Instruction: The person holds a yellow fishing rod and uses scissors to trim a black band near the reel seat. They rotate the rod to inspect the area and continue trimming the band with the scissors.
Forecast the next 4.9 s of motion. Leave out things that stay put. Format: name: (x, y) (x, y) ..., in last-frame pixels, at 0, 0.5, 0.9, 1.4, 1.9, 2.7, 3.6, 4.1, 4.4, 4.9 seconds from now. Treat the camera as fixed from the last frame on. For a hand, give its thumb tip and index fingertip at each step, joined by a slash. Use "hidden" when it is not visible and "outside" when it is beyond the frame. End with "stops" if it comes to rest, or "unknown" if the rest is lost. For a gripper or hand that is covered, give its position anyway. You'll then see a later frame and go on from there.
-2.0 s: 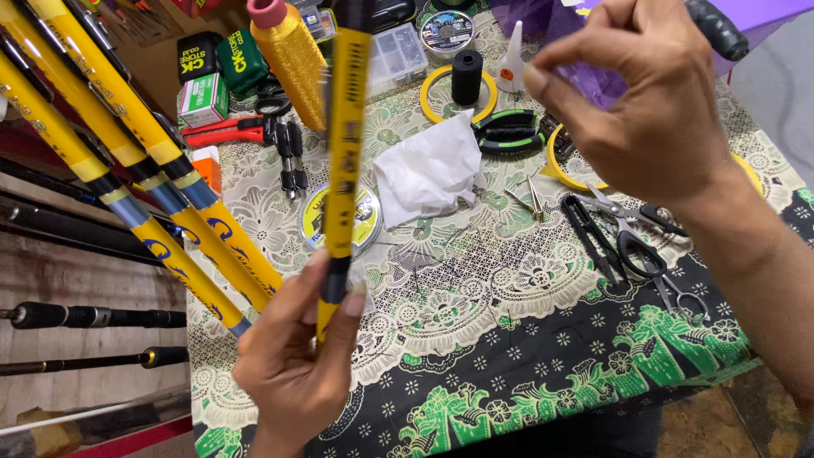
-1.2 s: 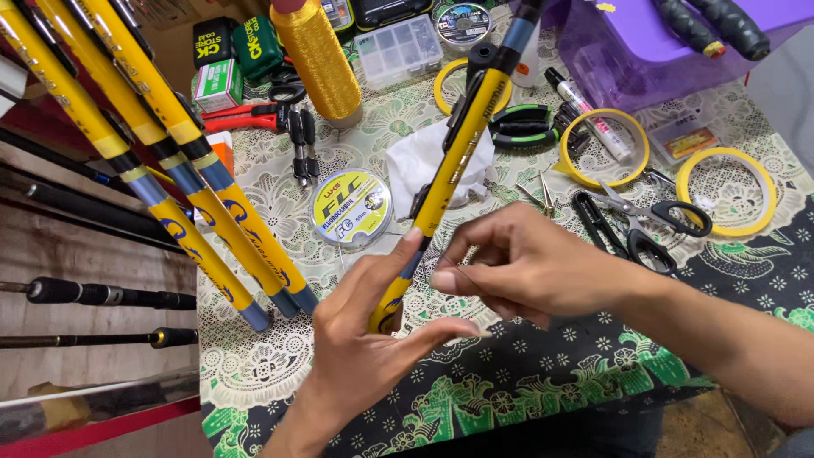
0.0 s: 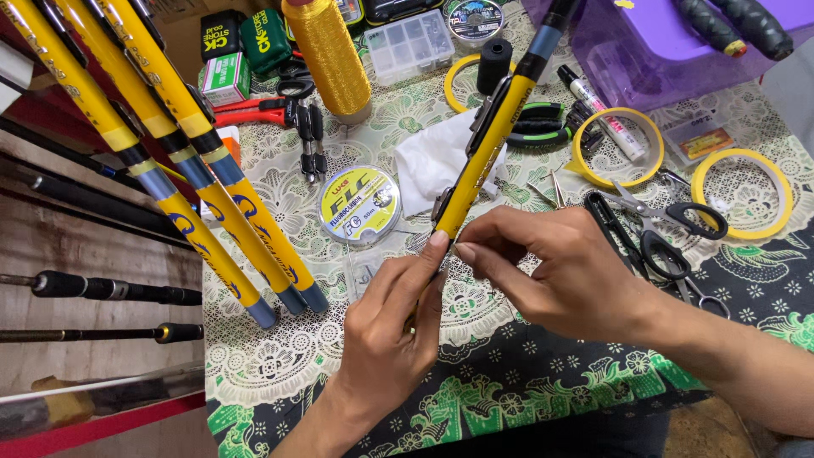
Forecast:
yellow fishing rod: (477, 172) (482, 173) (500, 175) (481, 166) (445, 162) (454, 168) (427, 172) (425, 168) (427, 159) (442, 164)
left hand: (437, 279)/(437, 239) (434, 273)/(438, 239) (420, 280)/(455, 242) (435, 273)/(435, 242) (422, 269)/(410, 235) (423, 290)/(390, 238) (399, 267)/(421, 257) (427, 277)/(408, 265) (406, 267)/(421, 253) (439, 282)/(419, 265)
right hand: (460, 256)/(462, 252) (463, 236)/(481, 239) (486, 223)/(473, 229) (483, 224)/(485, 213) (479, 271)/(455, 271) (489, 258)/(492, 274) (501, 244)/(507, 260) (505, 242)/(506, 251) (506, 236)/(513, 255) (507, 245)/(513, 261)

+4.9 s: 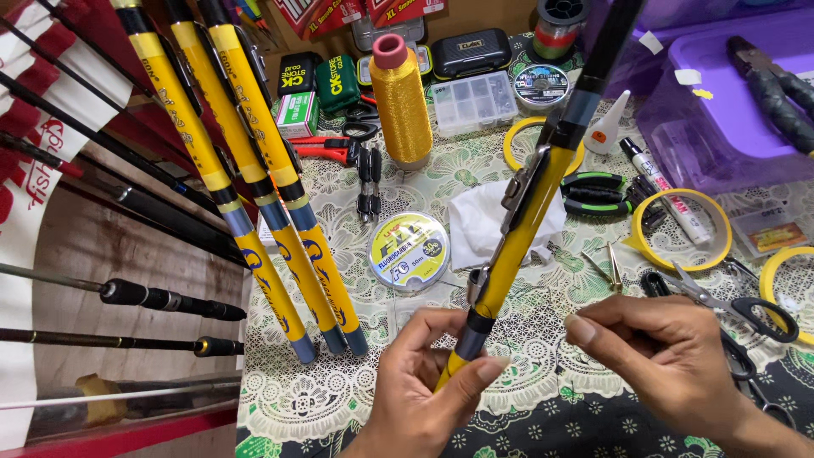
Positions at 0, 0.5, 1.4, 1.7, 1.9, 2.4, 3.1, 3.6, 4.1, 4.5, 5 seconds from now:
yellow fishing rod: (515, 242) (510, 237) (517, 248) (506, 232) (508, 238) (509, 245) (505, 248) (504, 245) (495, 243) (476, 246) (501, 251)
left hand: (503, 364)/(480, 338) (480, 340)/(481, 308) (501, 360)/(488, 331) (474, 334)/(500, 313) (479, 336)/(500, 329) (501, 349)/(479, 328) (496, 349)/(475, 329) (484, 348)/(482, 328) (476, 339)/(490, 336) (483, 344)/(448, 333) (476, 344)/(493, 337)

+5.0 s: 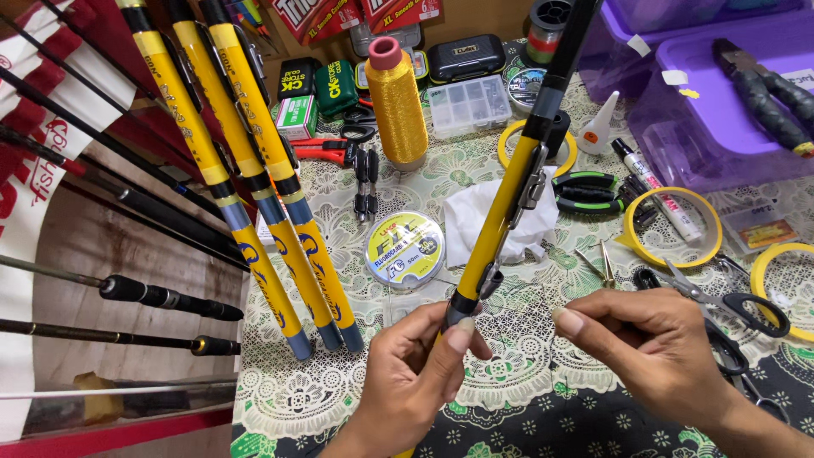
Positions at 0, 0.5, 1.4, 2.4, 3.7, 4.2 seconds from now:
left hand: (466, 332)/(483, 327) (483, 341)/(477, 330) (470, 336)/(478, 326) (493, 343)/(456, 325) (492, 351)/(456, 317) (464, 328)/(474, 312)

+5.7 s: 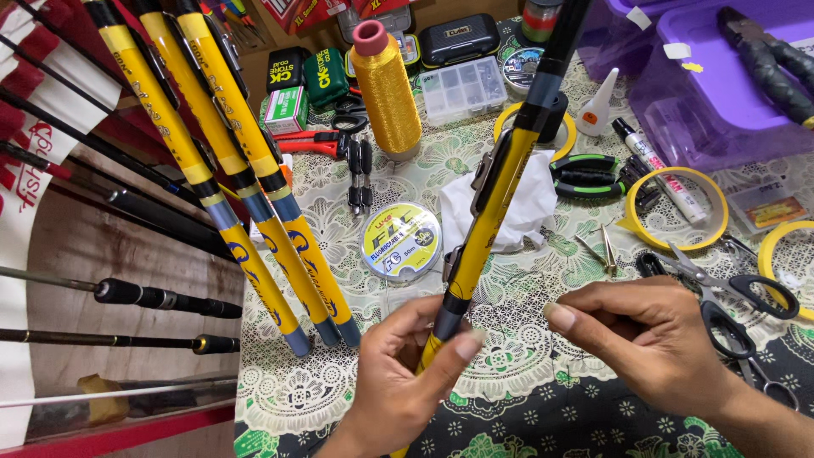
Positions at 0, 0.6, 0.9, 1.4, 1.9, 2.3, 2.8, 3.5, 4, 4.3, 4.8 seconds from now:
left hand: (478, 340)/(474, 320) (464, 333)/(475, 308) (481, 342)/(466, 322) (476, 340)/(470, 305) (474, 336)/(460, 317) (469, 333)/(456, 317) (462, 335)/(465, 313) (456, 334)/(458, 304) (461, 333)/(462, 306) (479, 342)/(456, 321) (447, 324)/(466, 315)
right hand: (553, 319)/(556, 333) (553, 318)/(557, 337) (552, 321)/(553, 337) (550, 320)/(555, 340) (554, 318)/(558, 334) (558, 319)/(562, 339) (559, 318)/(558, 333) (539, 352)/(545, 371) (558, 330)/(558, 342) (549, 325)/(546, 336) (551, 321)/(548, 332)

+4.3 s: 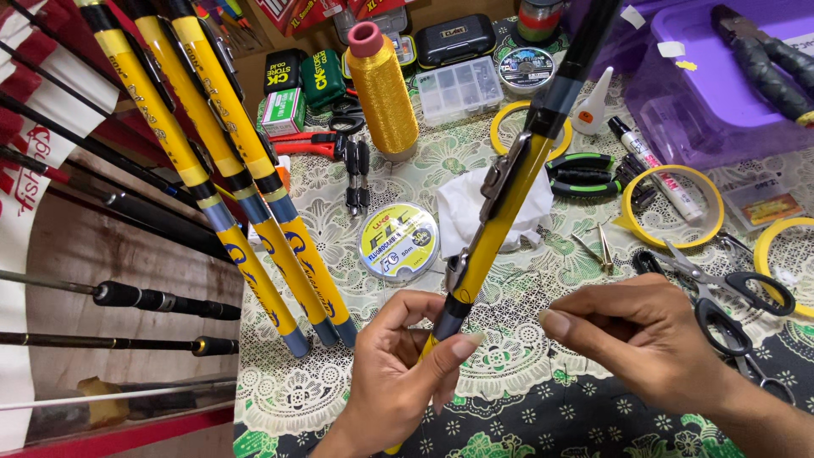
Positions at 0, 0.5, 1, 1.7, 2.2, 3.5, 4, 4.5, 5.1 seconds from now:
yellow fishing rod: (488, 239) (474, 236) (463, 232) (497, 242) (509, 248) (494, 244) (488, 239) (499, 244) (514, 250)
left hand: (475, 340)/(453, 319) (443, 323)/(463, 314) (445, 323)/(438, 295) (450, 332)/(473, 311) (480, 349)/(467, 328) (451, 332)/(477, 307) (447, 327)/(471, 315) (476, 343)/(469, 323) (498, 355)/(475, 324)
right hand: (544, 323)/(542, 334) (547, 319)/(543, 330) (553, 339)/(556, 353) (543, 335)/(544, 348) (545, 334)/(549, 351) (544, 326)/(545, 339) (544, 326)/(545, 339) (546, 334)/(544, 347) (545, 332)/(539, 343)

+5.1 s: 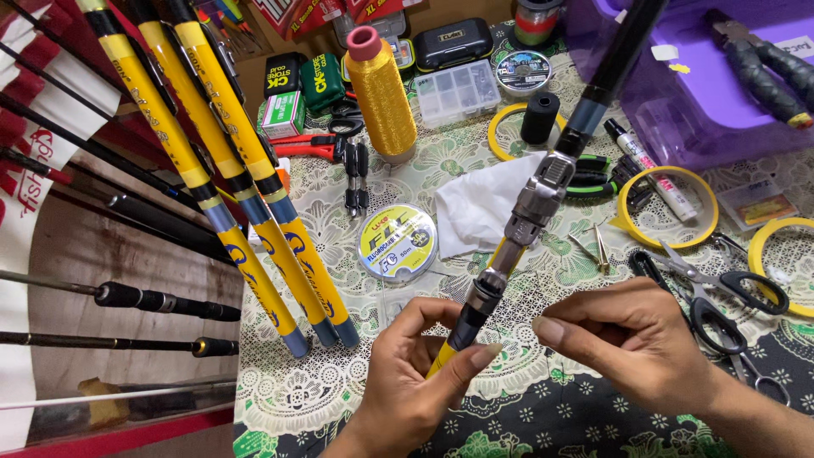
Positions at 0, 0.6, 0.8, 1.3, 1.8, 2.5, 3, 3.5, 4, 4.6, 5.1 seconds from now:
yellow fishing rod: (509, 251) (501, 243) (500, 242) (502, 244) (503, 244) (491, 242) (506, 240) (513, 244) (511, 239) (523, 250) (533, 260)
left hand: (494, 354)/(471, 324) (485, 344)/(467, 323) (482, 346)/(467, 321) (481, 346)/(463, 319) (479, 346)/(466, 319) (475, 344)/(459, 316) (459, 334)/(476, 333) (487, 353)/(470, 328) (493, 363)/(469, 308) (481, 347)/(498, 325) (493, 352)/(506, 332)
right hand: (540, 331)/(534, 342) (539, 329)/(540, 346) (536, 330)/(538, 346) (540, 328)/(545, 347) (542, 327)/(550, 346) (541, 328)/(549, 346) (540, 326)/(548, 345) (536, 335)/(540, 348) (545, 330)/(528, 335) (536, 330)/(530, 335) (536, 332)/(518, 323)

